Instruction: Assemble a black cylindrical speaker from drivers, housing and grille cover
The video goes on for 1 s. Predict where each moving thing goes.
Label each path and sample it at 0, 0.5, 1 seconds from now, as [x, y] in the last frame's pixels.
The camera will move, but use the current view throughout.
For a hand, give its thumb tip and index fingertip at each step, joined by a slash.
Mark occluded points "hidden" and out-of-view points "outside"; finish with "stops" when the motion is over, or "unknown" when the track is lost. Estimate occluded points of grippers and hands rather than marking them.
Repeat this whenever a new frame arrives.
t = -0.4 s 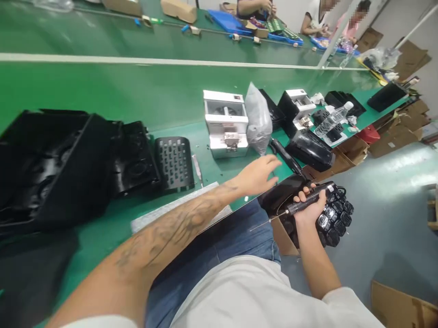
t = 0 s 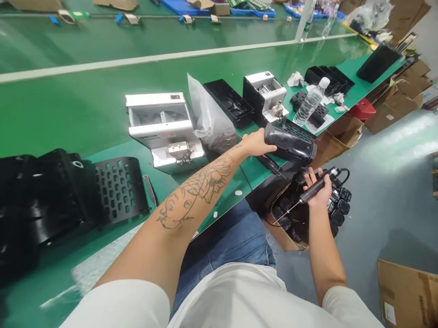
black electric screwdriver: [316, 188] [323, 189] [245, 222]
black cylindrical speaker with grille: [290, 143] [284, 156] [179, 241]
left hand: [275, 148]/[267, 134] [262, 170]/[251, 138] [154, 294]/[87, 285]
right hand: [323, 174]/[316, 171] [324, 184]/[313, 185] [239, 227]/[230, 206]

